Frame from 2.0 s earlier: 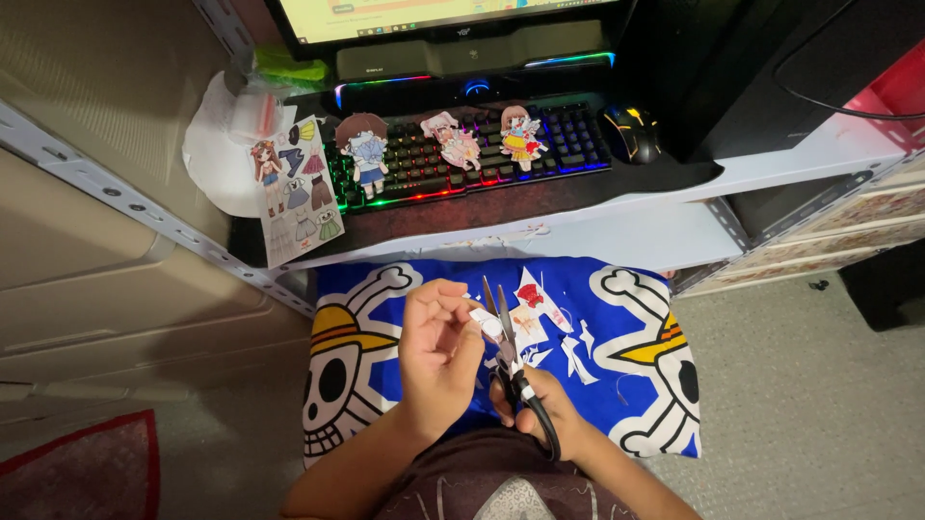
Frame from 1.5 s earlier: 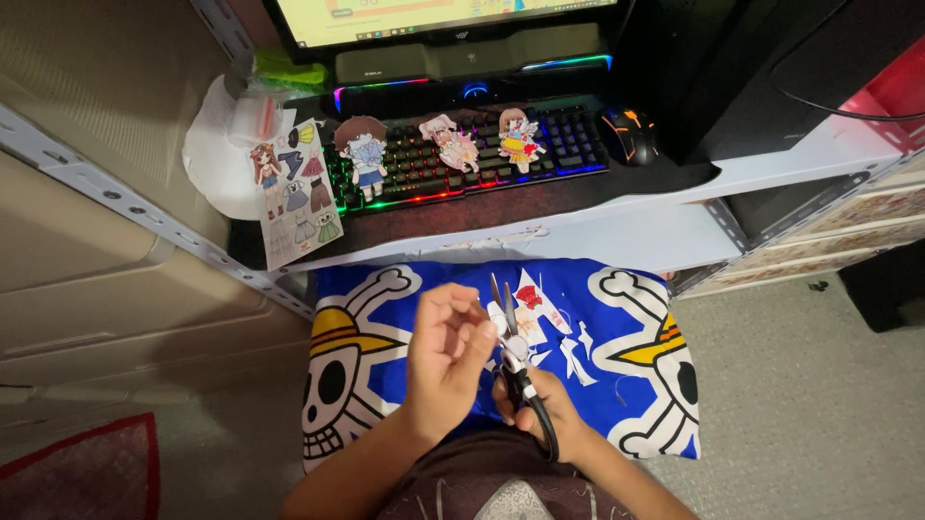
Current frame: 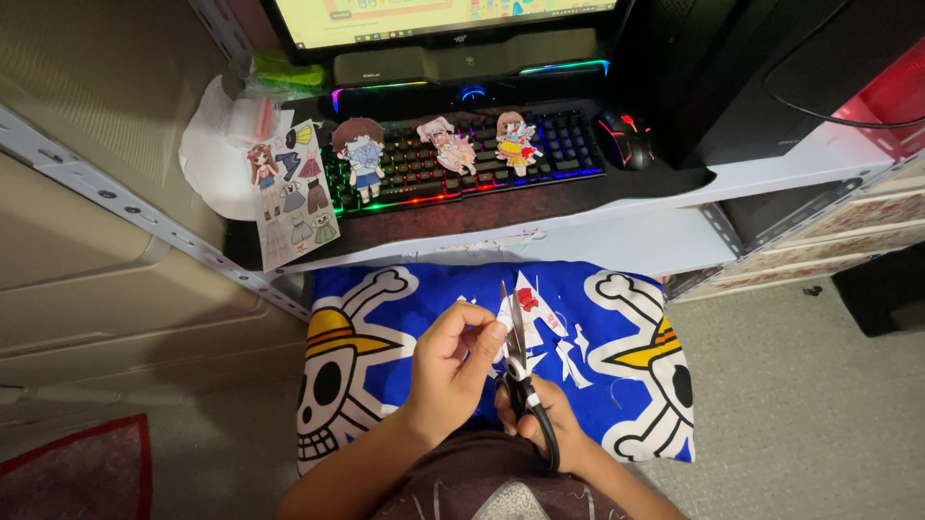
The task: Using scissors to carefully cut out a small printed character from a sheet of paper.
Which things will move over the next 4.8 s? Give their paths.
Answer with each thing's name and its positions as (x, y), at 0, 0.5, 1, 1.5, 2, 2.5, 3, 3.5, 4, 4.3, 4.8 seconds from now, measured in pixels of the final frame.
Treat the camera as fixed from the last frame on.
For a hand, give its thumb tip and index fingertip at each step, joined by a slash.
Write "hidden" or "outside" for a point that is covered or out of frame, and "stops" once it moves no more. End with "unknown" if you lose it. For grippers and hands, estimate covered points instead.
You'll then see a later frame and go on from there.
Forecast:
small white paper cutout: (504, 318) (507, 326) (505, 328) (505, 331) (506, 337) (506, 341) (507, 344) (505, 348) (505, 352) stops
left hand: (498, 327)/(496, 339) (505, 335)/(501, 347) (503, 336)/(499, 348) (499, 335)/(498, 344) (502, 337)/(499, 348) (503, 340)/(499, 352) (502, 340)/(500, 346) (502, 339)/(499, 349) (503, 341)/(500, 350) (501, 341)/(498, 351) (506, 345)/(496, 359)

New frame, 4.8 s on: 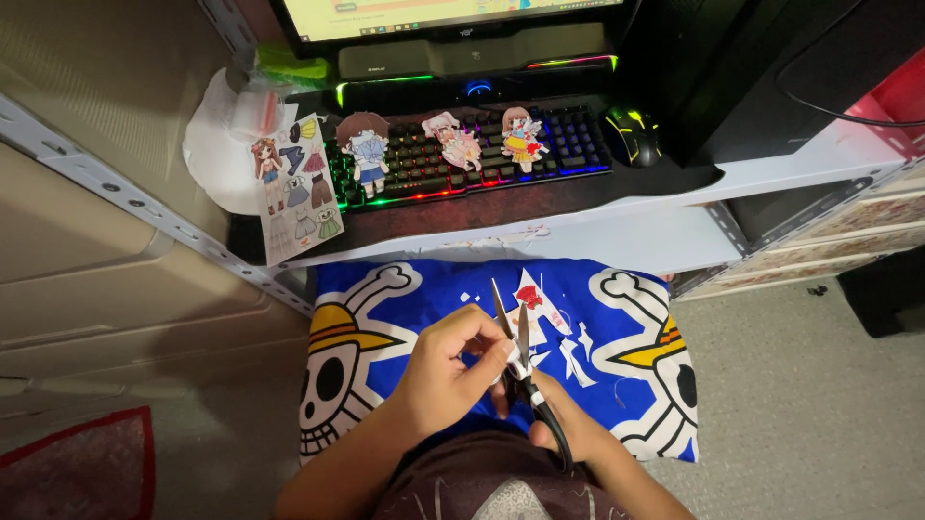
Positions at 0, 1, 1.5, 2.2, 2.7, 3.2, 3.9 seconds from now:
black-handled scissors: (523, 376) (522, 375) (521, 374) (519, 376) (518, 378) (523, 378) (551, 370)
small white paper cutout: (510, 357) (502, 372) (502, 374) (501, 375) (507, 372) (517, 357) (515, 359)
right hand: (539, 432)/(496, 401) (538, 425)/(494, 398) (534, 425)/(493, 397) (530, 423)/(494, 397) (527, 423)/(498, 410) (529, 425)/(503, 411) (544, 417)/(519, 397)

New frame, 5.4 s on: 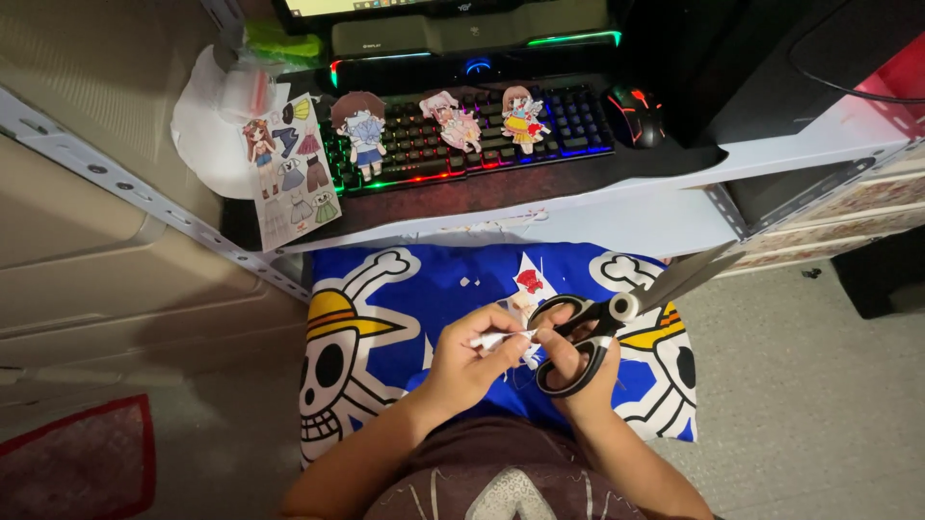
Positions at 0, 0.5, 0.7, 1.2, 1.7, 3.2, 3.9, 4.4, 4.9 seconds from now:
black-handled scissors: (613, 313) (572, 320) (532, 350) (529, 359) (528, 358) (633, 311) (637, 301) (581, 359) (567, 372)
small white paper cutout: (500, 339) (485, 326) (481, 321) (484, 323) (484, 323) (513, 121) stops
paper sheet with red dress print: (529, 289) (529, 289) (529, 289) (529, 289) (529, 289) (529, 289) (535, 288) (521, 259) (538, 259)
paper piece with blue dress print: hidden hidden hidden hidden hidden (504, 308) (504, 302) (478, 280) (490, 280)
left hand: (531, 342)/(524, 336) (513, 322)/(506, 329) (504, 316)/(499, 324) (505, 318)/(503, 326) (509, 319)/(502, 326) (519, 128)/(514, 115) (503, 318)/(507, 290) (484, 290)/(495, 269) (498, 294)/(490, 258)
right hand: (534, 325)/(553, 317) (533, 362)/(522, 349) (517, 402)/(505, 373) (523, 408)/(502, 383) (521, 400)/(504, 384) (597, 326)/(587, 331) (599, 313)/(585, 324) (573, 400)/(566, 387) (577, 414)/(559, 405)

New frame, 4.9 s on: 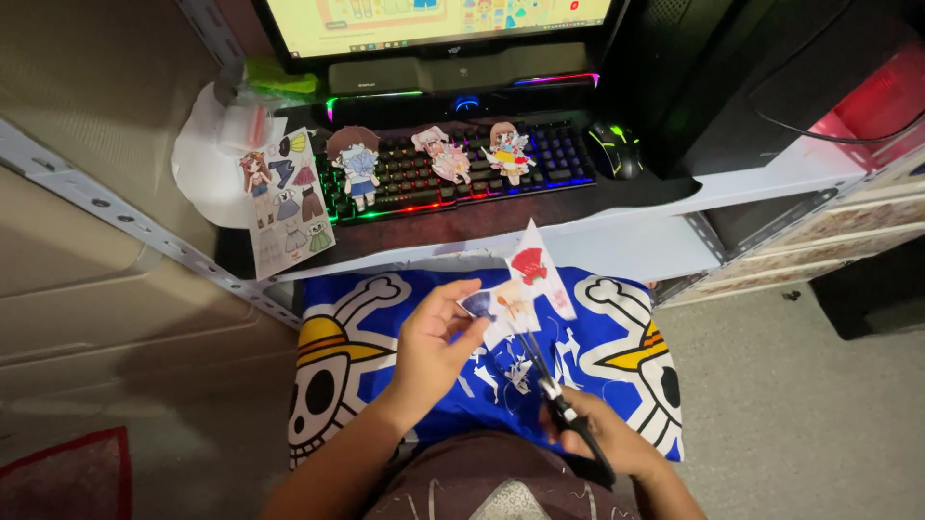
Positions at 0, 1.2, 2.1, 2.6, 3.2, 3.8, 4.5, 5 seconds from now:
black-handled scissors: (555, 397) (525, 379) (524, 398) (525, 396) (567, 346) (589, 316) (555, 327) (506, 382)
paper sheet with red dress print: (525, 289) (516, 292) (509, 333) stops
paper piece with blue dress print: (480, 308) (482, 320) (483, 344) (478, 349) (488, 353) (498, 353) (477, 316) (480, 315)
left hand: (487, 321)/(479, 286) (491, 336)/(485, 303) (490, 356)/(486, 329) (486, 360)/(481, 328) (481, 362)/(487, 343) (476, 355)/(480, 342) (470, 342)/(477, 316) (479, 339)/(476, 318)
right hand: (565, 439)/(548, 430) (523, 420)/(523, 419) (519, 425)/(535, 448) (523, 428)/(534, 448) (530, 394)/(529, 382) (520, 353)/(532, 341) (539, 380)/(515, 356) (509, 436)/(477, 400)

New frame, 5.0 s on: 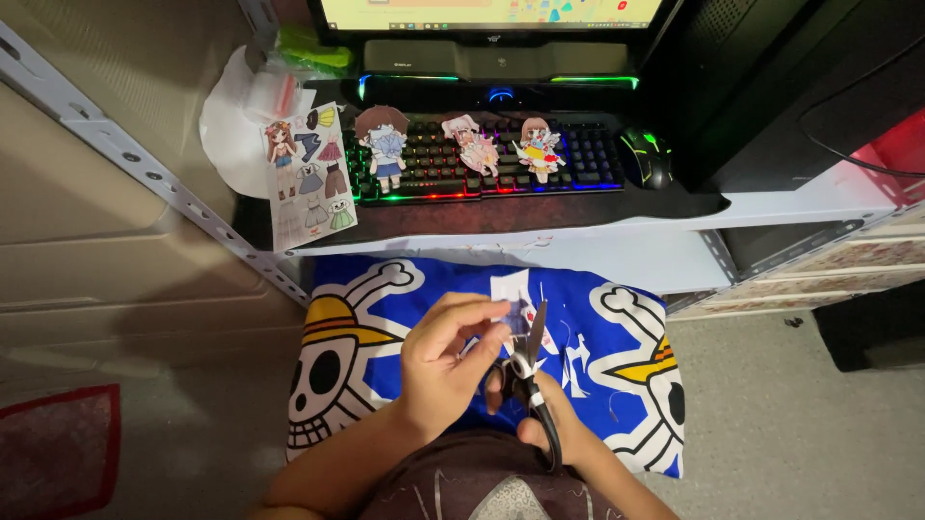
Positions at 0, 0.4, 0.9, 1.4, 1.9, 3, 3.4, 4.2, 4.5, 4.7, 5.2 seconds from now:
paper piece with blue dress print: (510, 305) (488, 333) (480, 321) (485, 329) (482, 332) (486, 331) (486, 330) (483, 328) (484, 330) (490, 335) (494, 338)
left hand: (505, 329)/(505, 308) (510, 343)/(515, 325) (502, 329)/(492, 322) (506, 336)/(495, 339) (504, 339)/(490, 343) (509, 337)/(497, 339) (509, 338)/(497, 337) (505, 335)/(496, 325) (505, 339)/(494, 327) (510, 345)/(494, 333) (511, 348)/(496, 338)
right hand: (526, 430)/(491, 391) (531, 413)/(498, 381) (517, 427)/(488, 392) (521, 428)/(488, 395) (516, 434)/(485, 396) (521, 425)/(495, 408) (524, 424)/(497, 407) (522, 429)/(502, 415) stops

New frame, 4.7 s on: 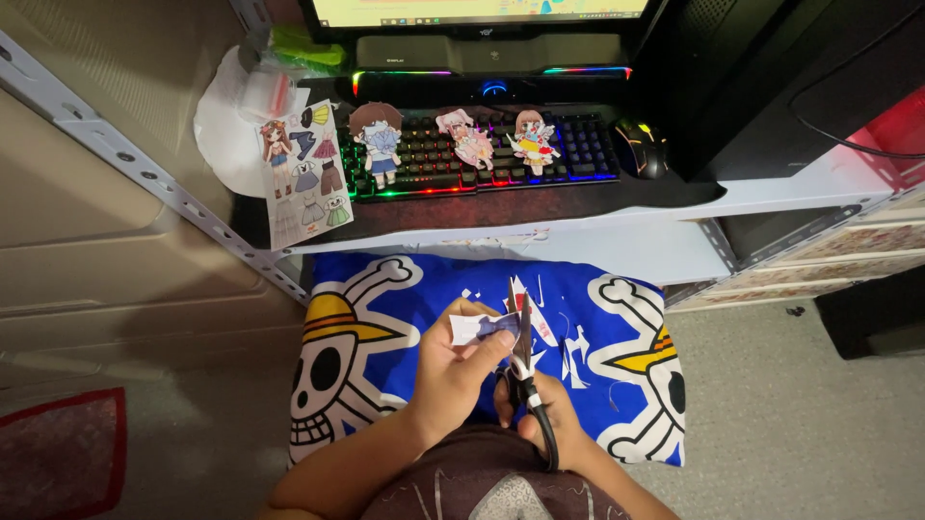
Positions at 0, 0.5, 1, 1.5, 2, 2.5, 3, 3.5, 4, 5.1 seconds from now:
paper piece with blue dress print: (487, 328) (492, 331) (493, 332) (493, 331) (493, 312) (505, 315) (506, 315) (507, 312) (508, 311) (515, 317)
left hand: (507, 338)/(492, 326) (509, 341)/(493, 331) (513, 342)/(498, 333) (512, 343)/(495, 329) (503, 331)/(503, 324) (510, 333)/(498, 341) (511, 333)/(490, 349) (511, 331)/(489, 343) (510, 330)/(491, 341) (515, 334)/(501, 345)
right hand: (527, 427)/(501, 404) (529, 425)/(504, 407) (531, 425)/(504, 406) (530, 425)/(503, 403) (533, 432)/(509, 414) (539, 433)/(506, 409) (540, 433)/(509, 410) (540, 430)/(514, 415) (540, 430)/(516, 421) (541, 430)/(511, 406)

